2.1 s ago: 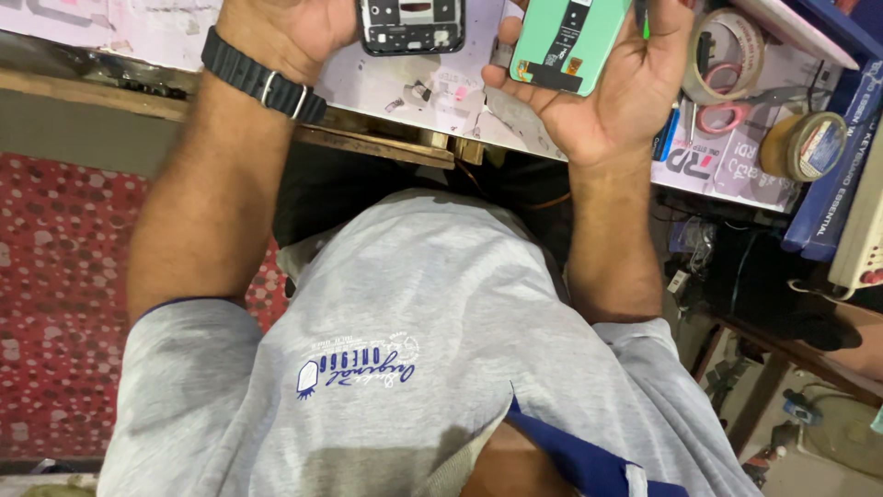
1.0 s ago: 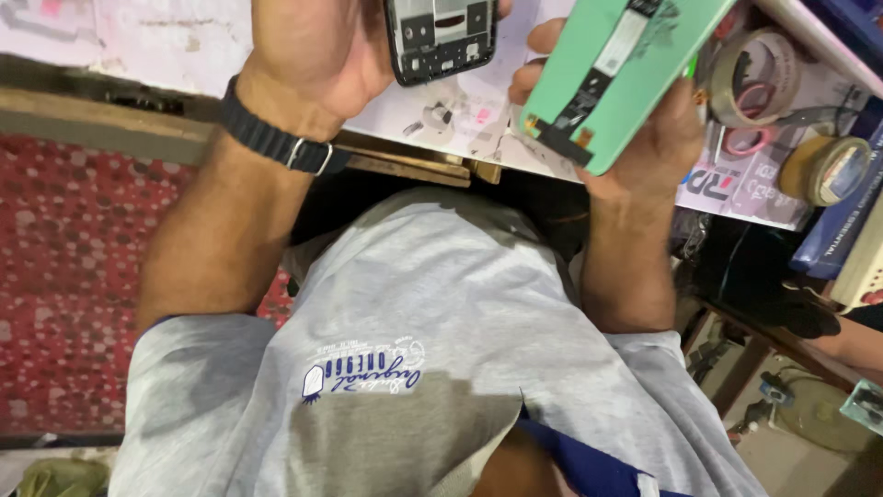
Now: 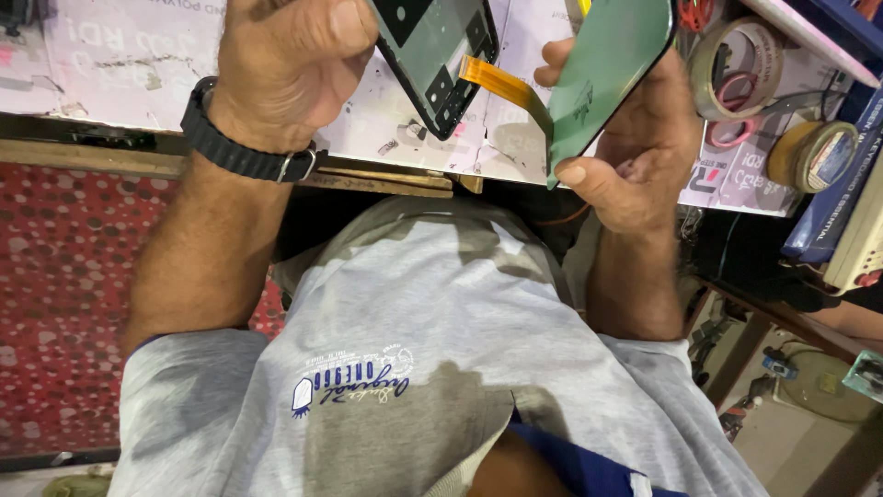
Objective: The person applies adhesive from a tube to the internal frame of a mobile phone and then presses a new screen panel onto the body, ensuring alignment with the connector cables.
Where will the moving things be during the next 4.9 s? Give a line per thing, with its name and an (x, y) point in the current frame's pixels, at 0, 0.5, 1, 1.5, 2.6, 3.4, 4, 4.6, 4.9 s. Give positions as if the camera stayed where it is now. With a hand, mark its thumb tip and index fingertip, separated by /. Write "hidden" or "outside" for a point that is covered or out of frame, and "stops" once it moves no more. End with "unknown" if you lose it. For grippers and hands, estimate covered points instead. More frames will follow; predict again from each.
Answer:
black phone frame: (435, 48) (437, 49) outside outside outside (431, 50) (432, 52) (441, 62) (440, 65)
phone screen panel with green backing: (607, 72) (622, 71) (765, 18) (707, 29) (670, 43) (593, 71) (584, 71) (554, 76) (543, 74)
left hand: (351, 23)/(342, 25) (353, 26)/outside outside outside outside outside (357, 27)/(348, 30) (380, 41)/(372, 29) (378, 37)/(370, 39)
right hand: (561, 163)/(613, 32) (570, 162)/(645, 16) (750, 120)/(685, 5) (724, 126)/(629, 28) (727, 135)/(592, 62) (576, 159)/(577, 59) (564, 148)/(600, 21) (540, 140)/(581, 4) (547, 119)/(581, 27)

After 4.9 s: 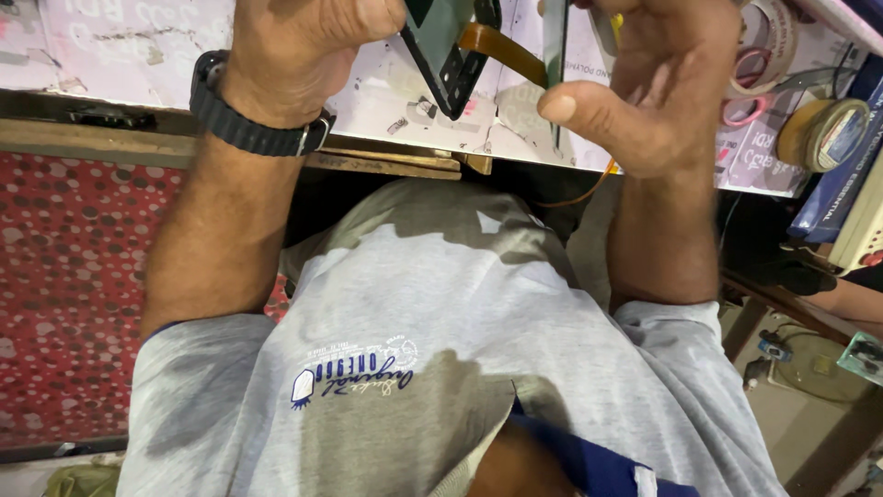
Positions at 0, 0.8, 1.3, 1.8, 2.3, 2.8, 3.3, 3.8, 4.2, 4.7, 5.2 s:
black phone frame: (447, 44) (454, 44) (457, 50) (428, 4) outside outside outside (446, 84) (471, 77) (480, 79) (480, 86)
phone screen panel with green backing: (556, 55) (532, 48) (518, 44) outside outside outside outside (484, 59) (497, 56) (519, 56) (520, 47)
left hand: (382, 13)/(374, 16) (414, 8)/(398, 16) (416, 8)/(393, 31) (444, 15)/outside (459, 34)/outside (467, 40)/outside (465, 36)/outside (398, 26)/outside (431, 15)/(404, 1) (445, 14)/(420, 15) (454, 18)/(436, 25)

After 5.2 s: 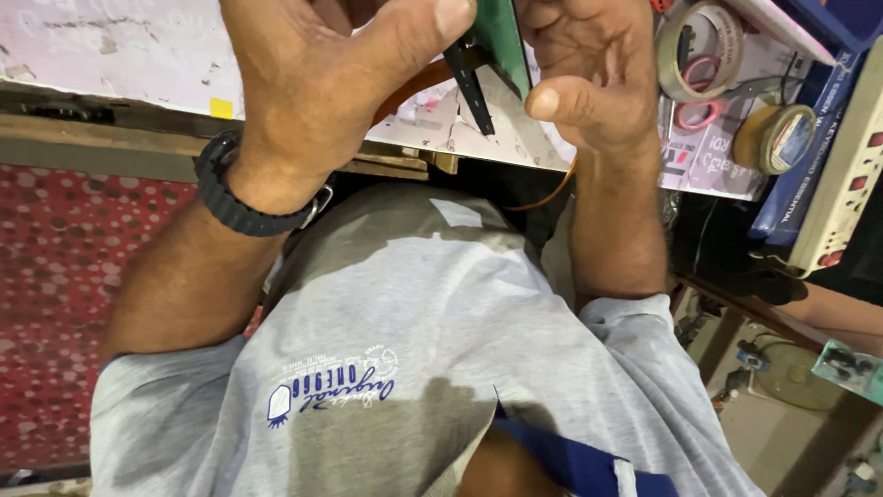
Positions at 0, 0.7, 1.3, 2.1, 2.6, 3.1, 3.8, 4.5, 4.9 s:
black phone frame: (466, 76) (464, 68) (456, 75) (467, 68) (469, 79) (463, 74) (490, 53) (446, 11) (427, 16)
phone screen panel with green backing: (504, 41) (481, 49) (484, 49) (485, 42) (500, 42) (484, 52) (517, 19) (507, 1) (489, 2)
left hand: (441, 8)/(423, 15) outside/(422, 9) (429, 5)/(418, 20) outside/(428, 1) outside/(433, 6) outside/(429, 12) outside (508, 6)/outside (499, 31)/outside
right hand: (534, 105)/(524, 30) (499, 107)/outside (509, 104)/(499, 6) (511, 97)/outside (524, 100)/(505, 7) (501, 102)/(487, 0) (540, 64)/outside (531, 46)/outside (533, 43)/outside

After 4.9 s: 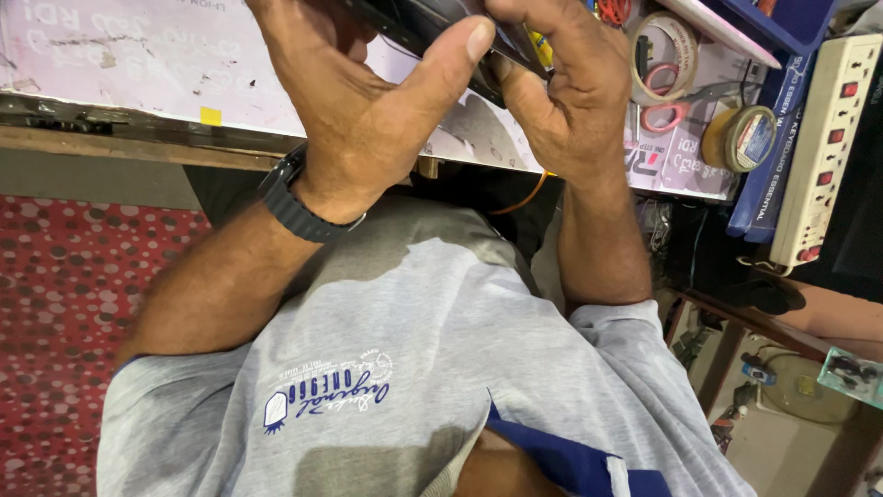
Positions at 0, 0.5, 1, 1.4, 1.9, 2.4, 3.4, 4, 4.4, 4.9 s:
black phone frame: (407, 33) (396, 49) (390, 43) (384, 45) (385, 44) (400, 35) (436, 66) (416, 55) (419, 44) (415, 43)
phone screen panel with green backing: (462, 19) (445, 18) (452, 18) (449, 20) (453, 22) (482, 28) (473, 52) (471, 50) (479, 45) (470, 47)
left hand: (472, 44)/outside (471, 66)/outside (465, 63)/outside (461, 62)/outside (460, 62)/outside (460, 45)/outside (433, 100)/outside (441, 103)/outside (448, 87)/outside (445, 73)/outside
right hand: (505, 56)/(500, 6) (519, 56)/(512, 1) (517, 58)/outside (513, 60)/(510, 3) (520, 67)/(506, 5) (507, 80)/(511, 15) (523, 141)/(528, 41) (522, 144)/(538, 32) (523, 137)/(546, 30) (511, 132)/(543, 42)

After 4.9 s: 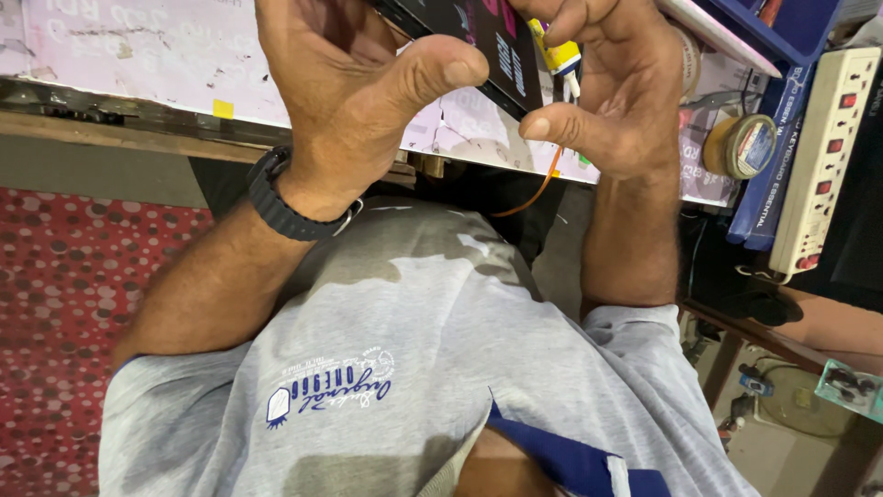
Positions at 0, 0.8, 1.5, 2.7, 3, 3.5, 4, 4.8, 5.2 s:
black phone frame: (428, 33) (432, 38) (426, 22) (451, 54) (447, 65) (444, 49) (451, 61) (473, 89) (469, 98)
phone screen panel with green backing: (483, 39) (481, 43) (467, 26) (456, 52) (453, 62) (447, 47) (452, 59) (475, 87) (471, 97)
left hand: (458, 63)/outside (448, 69)/outside (449, 51)/outside (385, 102)/outside (386, 111)/outside (392, 106)/outside (403, 121)/outside (485, 83)/(464, 10) (485, 74)/(464, 27)
right hand: (522, 126)/(555, 36) (515, 143)/(540, 36) (509, 153)/(516, 41) (529, 195)/(554, 65) (521, 203)/(548, 69) (512, 201)/(529, 60) (530, 155)/(515, 62) (516, 76)/(521, 42) (521, 68)/(522, 58)

